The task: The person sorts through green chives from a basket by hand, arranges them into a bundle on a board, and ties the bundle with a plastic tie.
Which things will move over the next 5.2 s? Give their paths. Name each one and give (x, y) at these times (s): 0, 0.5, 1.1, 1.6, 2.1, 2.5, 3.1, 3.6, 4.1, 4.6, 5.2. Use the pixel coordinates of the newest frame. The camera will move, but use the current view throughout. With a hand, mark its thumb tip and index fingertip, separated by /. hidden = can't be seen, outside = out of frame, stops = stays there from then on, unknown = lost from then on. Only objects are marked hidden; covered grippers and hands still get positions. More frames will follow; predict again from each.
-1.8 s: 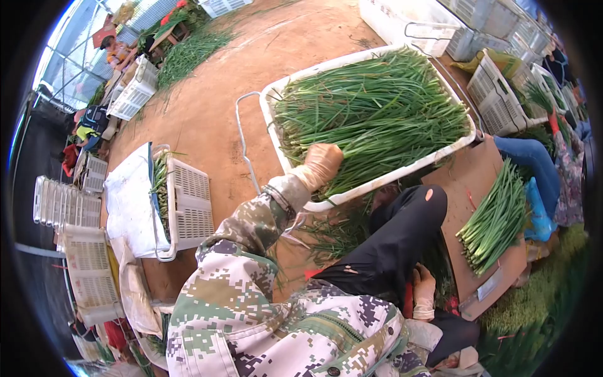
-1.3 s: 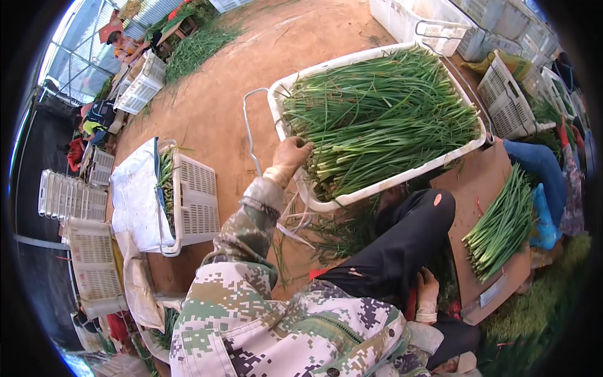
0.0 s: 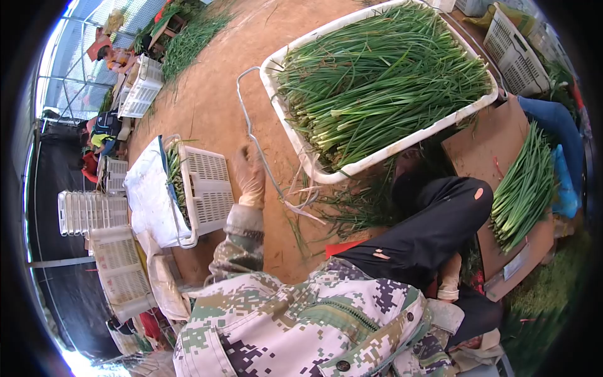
bunch of green chives: hidden hidden hidden hidden hidden (383, 101) (374, 85) (376, 92) (376, 90) (269, 3) outside
left hand: (257, 151)/(249, 148) (307, 169)/(308, 167) (319, 113)/(318, 108) (344, 133)/(340, 114) (334, 137)/(328, 97) (335, 132)/(342, 96) (325, 88)/(326, 83) (325, 104)/(328, 83) (325, 97)/(324, 94) (255, 79)/(252, 71) (332, 88)/(336, 60)
right hand: (434, 252)/(437, 244) (434, 249)/(436, 242) (444, 251)/(445, 247) (443, 254)/(444, 246) (443, 253)/(444, 245) (443, 252)/(443, 245) (441, 254)/(441, 248) (440, 249)/(441, 242) (441, 250)/(443, 242) (455, 250)/(459, 241) (538, 278)/(522, 216)

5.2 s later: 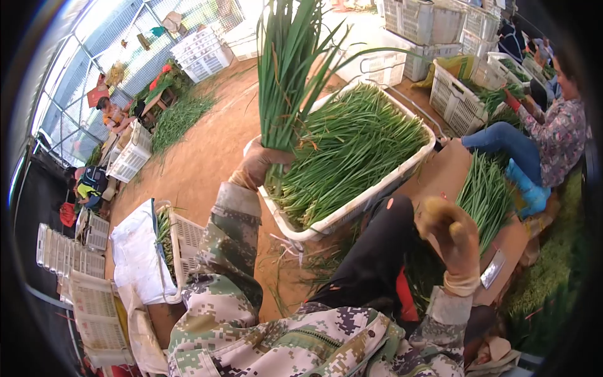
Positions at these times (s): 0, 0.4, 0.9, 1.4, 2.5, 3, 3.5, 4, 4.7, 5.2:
bunch of green chives: (287, 85) (353, 106) (438, 115) (416, 141) (379, 147) (390, 151) (399, 145) (400, 158) (391, 152) (386, 146)
left hand: (290, 157)/(293, 139) (343, 189)/(350, 169) (422, 165)/(427, 149) (422, 192)/(428, 166) (359, 98)/(370, 104) (371, 115)/(384, 117) (413, 139)/(420, 144) (412, 137)/(411, 138) (394, 121)/(398, 124) (393, 123)/(394, 125)
right hand: (455, 226)/(429, 200) (362, 144)/(367, 118) (418, 84)/(420, 79) (428, 173)/(435, 160) (414, 273)/(416, 277) (441, 242)/(451, 234) (418, 193)/(431, 186) (438, 225)/(433, 225) (446, 219)/(436, 219) (414, 216)/(420, 201)

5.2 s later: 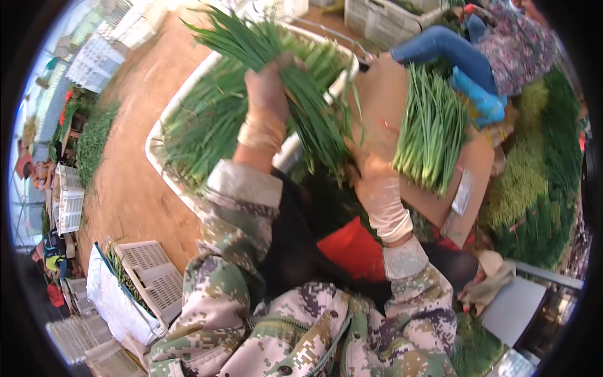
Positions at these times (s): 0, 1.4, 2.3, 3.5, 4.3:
bunch of green chives: (287, 90) (282, 92) (285, 94) (288, 101) (277, 105)
left hand: (289, 56)/(291, 58) (251, 56)/(257, 57) (243, 54)/(249, 58) (236, 56)/(247, 69) (235, 57)/(245, 65)
right hand: (354, 166)/(357, 146) (369, 159)/(380, 147) (398, 168)/(394, 166) (366, 179)/(398, 136) (383, 174)/(383, 164)

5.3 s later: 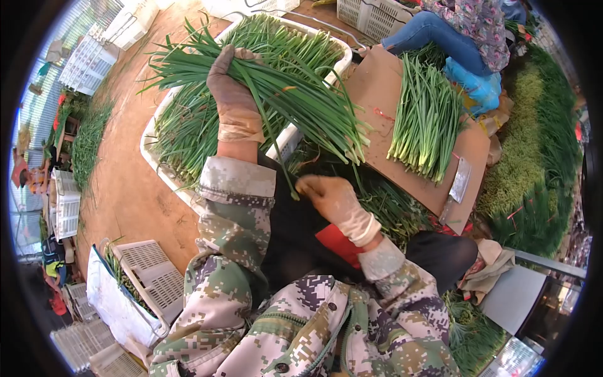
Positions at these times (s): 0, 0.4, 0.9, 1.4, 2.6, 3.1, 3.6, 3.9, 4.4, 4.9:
bunch of green chives: (269, 90) (276, 90) (283, 100) (280, 102) (263, 94) (259, 88) (278, 79) (295, 83) (290, 86) (311, 82)
left hand: (228, 48)/(235, 52) (227, 48)/(237, 55) (218, 51)/(227, 67) (218, 50)/(228, 63) (225, 46)/(235, 57) (220, 49)/(227, 54) (272, 45)/(280, 53) (294, 48)/(301, 58) (283, 47)/(291, 55) (316, 58)/(326, 62)
right hand: (308, 186)/(308, 187) (372, 171)/(387, 159) (363, 216)/(370, 210) (379, 221)/(376, 218) (415, 208)/(397, 212) (398, 243)/(395, 242) (331, 156)/(334, 131) (334, 105)/(335, 105) (340, 152)/(341, 136) (343, 63)/(338, 61)

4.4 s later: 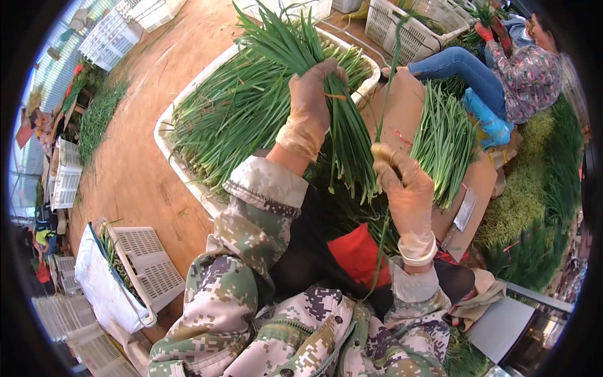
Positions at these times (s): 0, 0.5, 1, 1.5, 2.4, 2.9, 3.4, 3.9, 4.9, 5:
bunch of green chives: (330, 99) (352, 99) (329, 93) (314, 88) (311, 92) (323, 103) (314, 101) (311, 94) (317, 101) (314, 101)
left hand: (329, 59)/(335, 69) (361, 77)/(369, 82) (334, 63)/(339, 70) (306, 52)/(310, 57) (270, 56)/(280, 59) (284, 57)/(295, 62) (277, 57)/(287, 62) (264, 61)/(275, 60) (276, 56)/(285, 61) (269, 56)/(278, 59)
right hand: (372, 172)/(374, 157) (389, 88)/(383, 85) (352, 201)/(364, 190) (355, 194)/(363, 201) (363, 134)/(363, 136) (408, 165)/(390, 160) (410, 177)/(394, 175) (481, 270)/(475, 282) (387, 182)/(381, 171) (369, 216)/(368, 209)

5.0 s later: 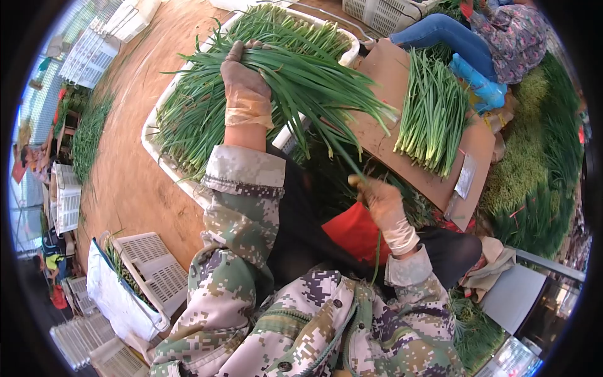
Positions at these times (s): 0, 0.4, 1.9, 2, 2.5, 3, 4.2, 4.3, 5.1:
bunch of green chives: (287, 78) (285, 75) (301, 76) (303, 76) (298, 76) (305, 78) (304, 83) (304, 81) (299, 79)
left hand: (236, 42)/(245, 44) (232, 43)/(246, 41) (240, 44)/(251, 42) (241, 44)/(252, 43) (238, 44)/(248, 43) (242, 43)/(258, 42) (237, 36)/(244, 40) stops
right hand: (362, 190)/(360, 183) (352, 187)/(363, 165) (367, 115)/(357, 111) (368, 117)/(358, 115) (366, 179)/(371, 167) (363, 133)/(352, 137) (398, 137)/(399, 132) (399, 137)/(402, 131) (407, 145)/(397, 136)

